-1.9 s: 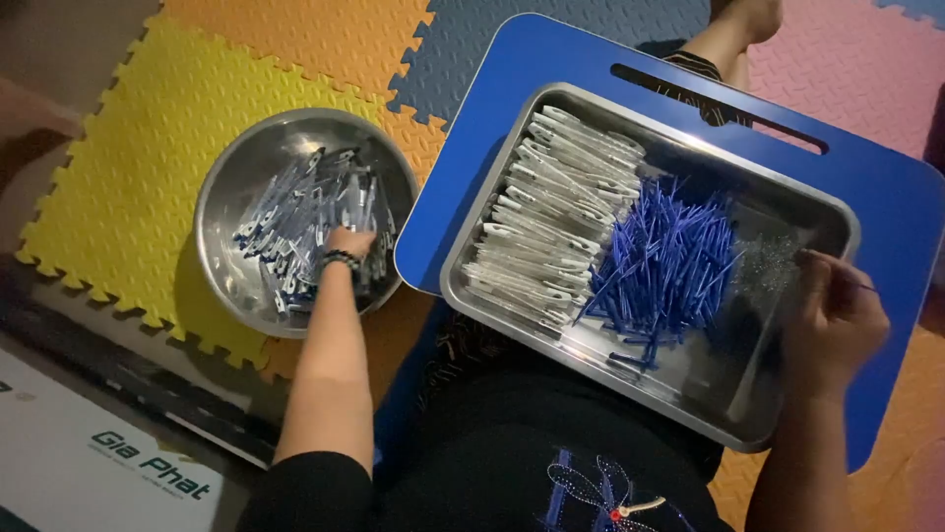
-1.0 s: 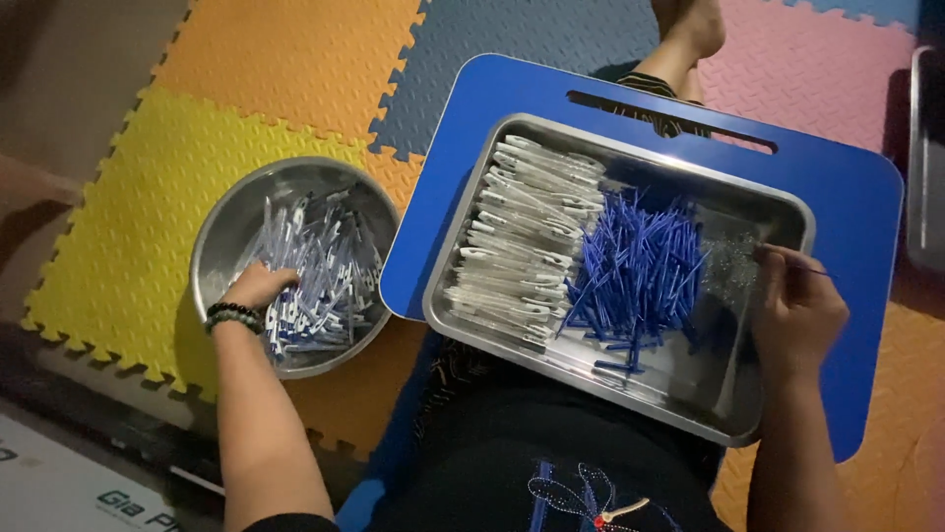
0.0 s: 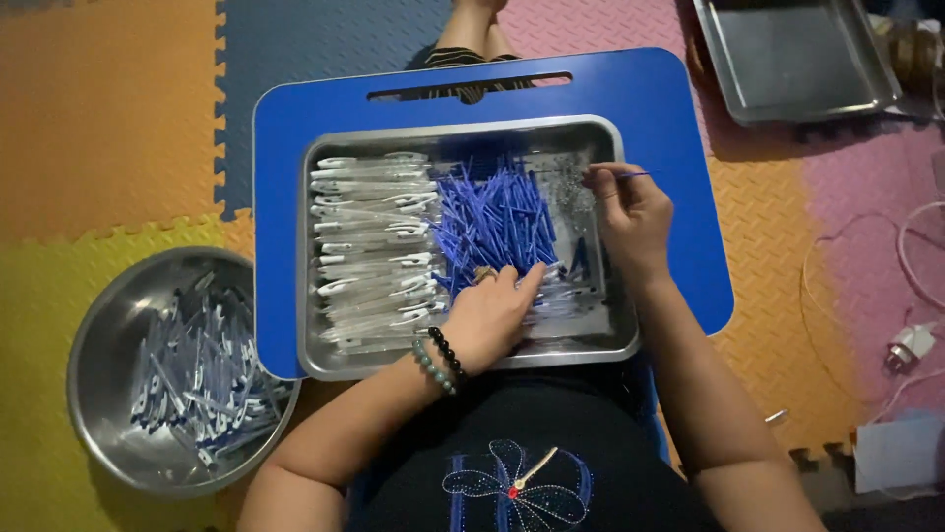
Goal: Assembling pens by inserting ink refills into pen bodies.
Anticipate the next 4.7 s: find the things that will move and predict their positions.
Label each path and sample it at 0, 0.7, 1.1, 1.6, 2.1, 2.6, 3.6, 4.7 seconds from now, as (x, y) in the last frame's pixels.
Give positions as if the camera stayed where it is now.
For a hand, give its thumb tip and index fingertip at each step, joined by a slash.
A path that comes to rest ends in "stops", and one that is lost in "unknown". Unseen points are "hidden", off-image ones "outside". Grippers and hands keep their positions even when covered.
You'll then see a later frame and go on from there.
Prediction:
thin blue refill stick: (623, 174) (609, 168) (615, 166) (611, 163) (551, 161) (535, 196) (526, 204) (519, 179)
bunch of clear pens: (534, 297) (507, 313) stops
clear pen with white clip: hidden hidden hidden (495, 300) (475, 212) (474, 228) (476, 231) (491, 253)
left hand: (520, 323)/(535, 269) (442, 305)/(446, 309) (456, 333)/(462, 329) (474, 340)/(473, 330) (465, 212)/(466, 178) (471, 220)/(475, 193) (477, 225)/(477, 194) (488, 250)/(499, 222)
right hand: (602, 171)/(594, 168) (584, 169)/(578, 168) (590, 164)/(582, 166) (591, 165)/(579, 173) (503, 171)/(505, 161) (487, 209)/(494, 193) (480, 218)/(492, 203) (508, 178)/(504, 186)

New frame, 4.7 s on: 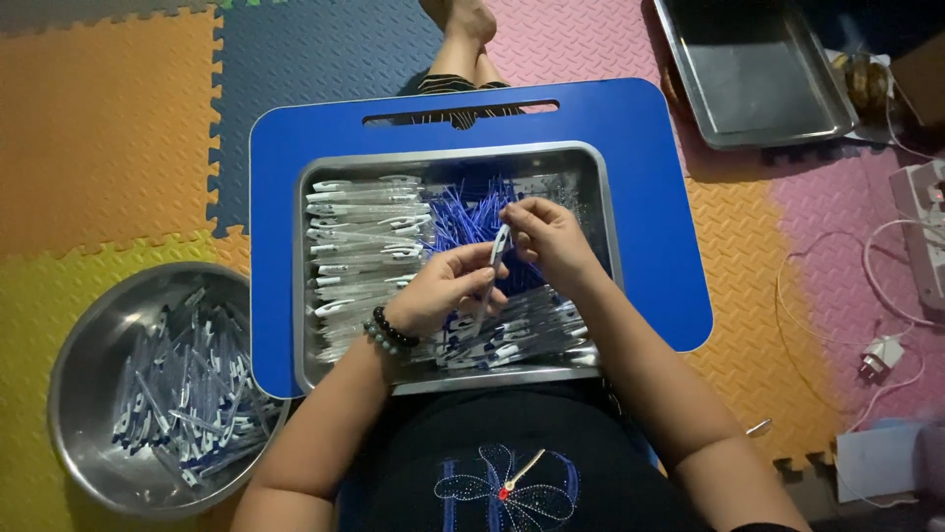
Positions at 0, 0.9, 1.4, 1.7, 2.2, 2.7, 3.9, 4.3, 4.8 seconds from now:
thin blue refill stick: (520, 207) (508, 233) (501, 246) (524, 222) (580, 159) (573, 164) (511, 230) (516, 236) (511, 222)
clear pen with white clip: (492, 276) (479, 281) (446, 268) (423, 257) (368, 258) (371, 263) (371, 263) (371, 263) hidden
clear pen with white clip: hidden hidden hidden hidden hidden (498, 299) (473, 266) (472, 266) (464, 263)
left hand: (488, 273)/(499, 247) (476, 267)/(487, 238) (464, 244)/(469, 245) (430, 225)/(431, 195) (361, 263)/(375, 258) (449, 322)/(456, 315) (460, 228)/(457, 217) (464, 228)/(457, 221) (455, 221)/(456, 210)
right hand: (510, 206)/(505, 214) (505, 213)/(494, 219) (506, 218)/(500, 230) (537, 196)/(529, 205) (570, 170)/(560, 182) (562, 174)/(547, 179) (480, 255)/(488, 237) (479, 254)/(488, 242) (496, 250)/(500, 192)

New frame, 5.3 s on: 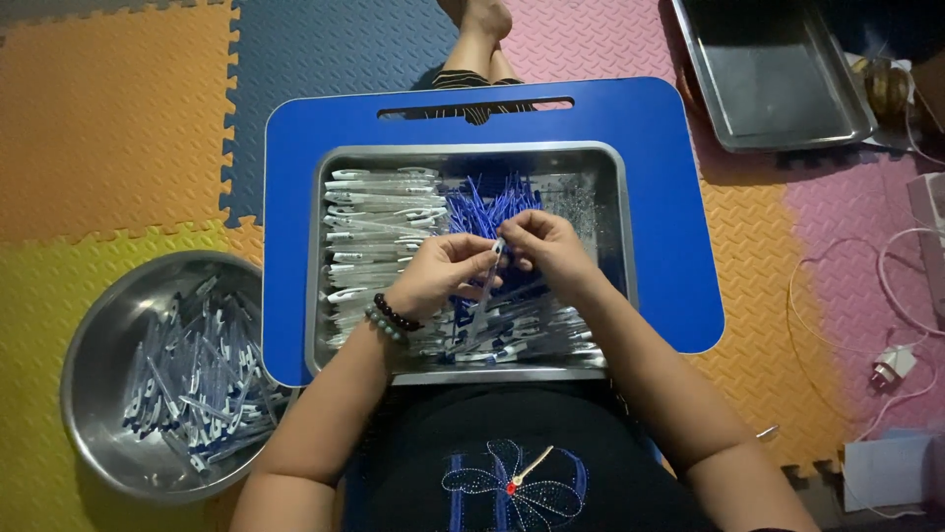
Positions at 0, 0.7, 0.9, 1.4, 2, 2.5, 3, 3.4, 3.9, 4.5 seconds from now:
thin blue refill stick: hidden hidden hidden (511, 225) (601, 171) (599, 173) (606, 168) (602, 173) (533, 213) (532, 230)
clear pen with white clip: (486, 288) (473, 280) (471, 267) (453, 275) (381, 233) (369, 272) (363, 281) stops
clear pen with white clip: hidden hidden hidden hidden hidden hidden (507, 298) (498, 267) (488, 268) (484, 266)
left hand: (495, 253)/(498, 244) (480, 236)/(485, 235) (481, 234)/(486, 238) (477, 240)/(481, 237) (398, 194)/(398, 159) (414, 267)/(417, 260) (472, 312)/(467, 314) (487, 251)/(488, 239) (467, 216)/(475, 206) (469, 221)/(478, 203)
right hand: (503, 223)/(504, 232) (510, 218)/(494, 231) (500, 235)/(490, 243) (532, 201)/(514, 214) (581, 172)/(572, 175) (586, 180)/(582, 182) (597, 173)/(590, 174) (581, 176)/(586, 169) (504, 233)/(515, 220) (492, 251)/(499, 234)

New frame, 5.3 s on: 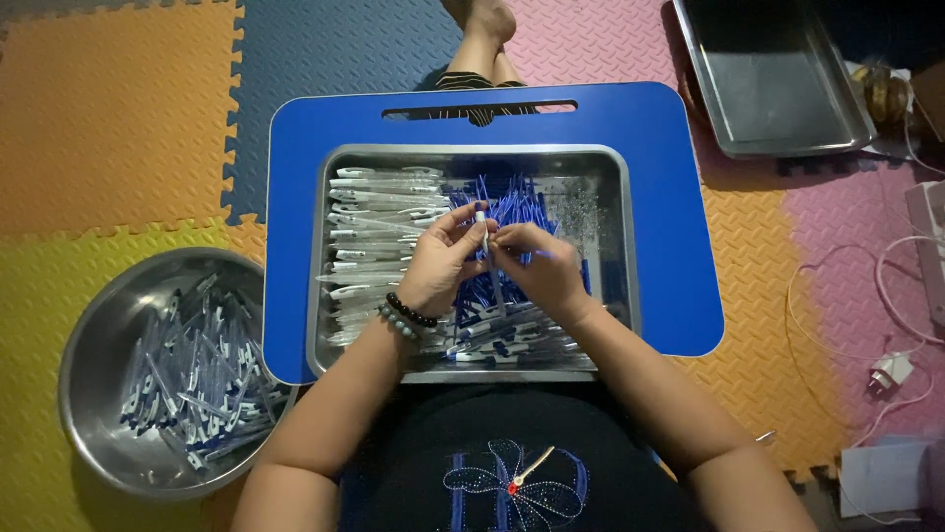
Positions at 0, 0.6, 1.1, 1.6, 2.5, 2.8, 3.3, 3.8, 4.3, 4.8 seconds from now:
thin blue refill stick: (529, 248) hidden hidden hidden hidden (522, 231) (519, 234) (515, 237) (512, 240) (585, 183)
clear pen with white clip: (490, 263) (487, 271) (490, 290) (490, 292) (501, 279) (488, 296) (481, 293) (485, 283) (480, 295) (455, 241)
left hand: (480, 220)/(481, 202) (486, 228)/(487, 218) (505, 254)/(504, 244) (501, 255)/(501, 248) (508, 258)/(503, 249) (504, 254)/(505, 248) (486, 241)/(493, 233) (492, 245)/(498, 245) (492, 250)/(497, 246) (425, 200)/(423, 174)
right hand: (489, 247)/(500, 242) (518, 218)/(513, 217) (515, 227)/(515, 236) (512, 228)/(514, 241) (510, 229)/(523, 245) (526, 213)/(517, 217) (514, 230)/(510, 221) (507, 240)/(502, 250) (519, 225)/(512, 227) (573, 187)/(569, 183)

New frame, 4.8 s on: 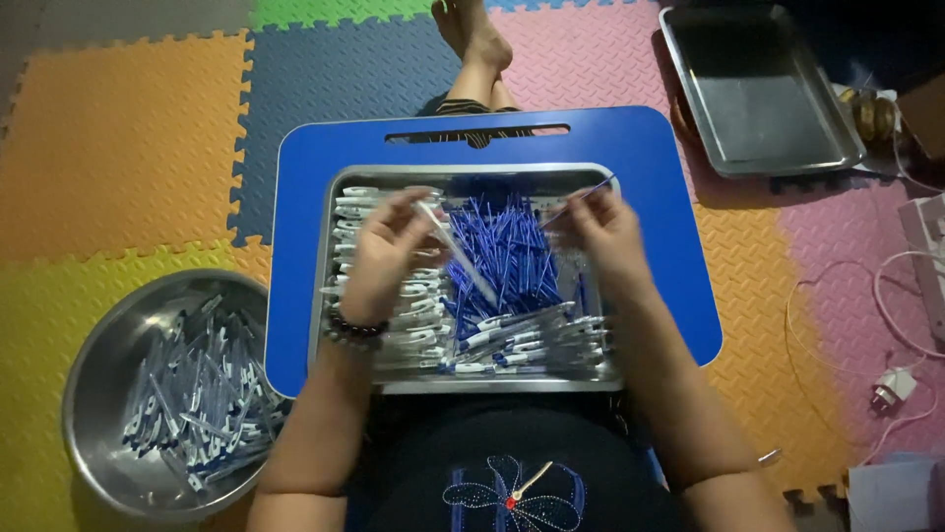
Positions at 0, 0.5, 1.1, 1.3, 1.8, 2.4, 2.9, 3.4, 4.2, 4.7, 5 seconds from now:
thin blue refill stick: (583, 198) (624, 198) (629, 194) (633, 194) (547, 223) (532, 246) (532, 251) (520, 262) hidden hidden hidden
clear pen with white clip: (458, 254) (377, 264) (379, 258) (379, 258) hidden hidden hidden hidden hidden hidden hidden
clear pen with white clip: hidden hidden (509, 329) (517, 315) (487, 272) (490, 279) (491, 278) (492, 278) (499, 297) (489, 303) (484, 303)
left hand: (429, 214)/(427, 190) (345, 249)/(336, 237) (472, 348)/(468, 340) (471, 327)/(472, 320) (477, 229)/(483, 216) (478, 241)/(487, 224) (483, 242)/(487, 222) (483, 241)/(484, 226) (510, 270)/(509, 256) (497, 260)/(503, 240) (489, 253)/(497, 242)
right hand: (572, 202)/(568, 198) (614, 201)/(613, 202) (617, 199)/(612, 199) (624, 200)/(623, 198) (513, 238)/(521, 230) (496, 262)/(501, 251) (495, 270)/(501, 254) (490, 259)/(492, 238) (515, 242)/(523, 254) (558, 215)/(551, 216) (521, 233)/(505, 235)

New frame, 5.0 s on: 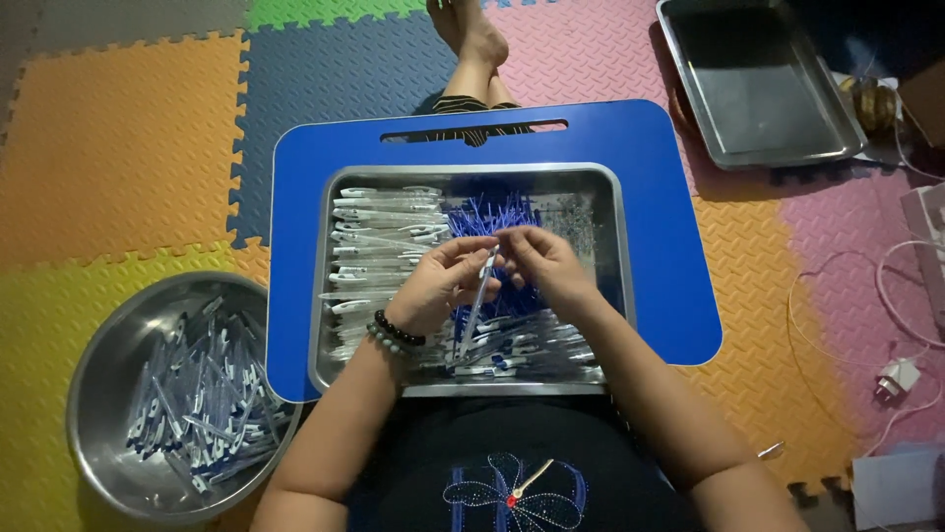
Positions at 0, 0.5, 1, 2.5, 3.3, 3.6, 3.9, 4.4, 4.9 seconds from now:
thin blue refill stick: hidden hidden (514, 245) (622, 185) (625, 183) (631, 182) (626, 197) (551, 223) (542, 234)
clear pen with white clip: (478, 301) (478, 298) (470, 308) (382, 189) (387, 196) stops
clear pen with white clip: hidden hidden hidden hidden (514, 319) (518, 319) (527, 309) (493, 265) (494, 273)
left hand: (483, 252)/(490, 240) (487, 251)/(490, 252) (487, 257)/(491, 256) (324, 177)/(322, 170) (476, 321)/(473, 319) (482, 329)/(478, 323) (501, 314)/(497, 303) (475, 222)/(484, 219) (494, 240)/(493, 224)
right hand: (514, 230)/(498, 233) (504, 245)/(495, 255) (533, 216)/(516, 234) (608, 186)/(605, 186) (616, 182)/(609, 185) (619, 183)/(612, 185) (599, 196)/(615, 189) (505, 238)/(512, 230) (501, 253)/(507, 242)

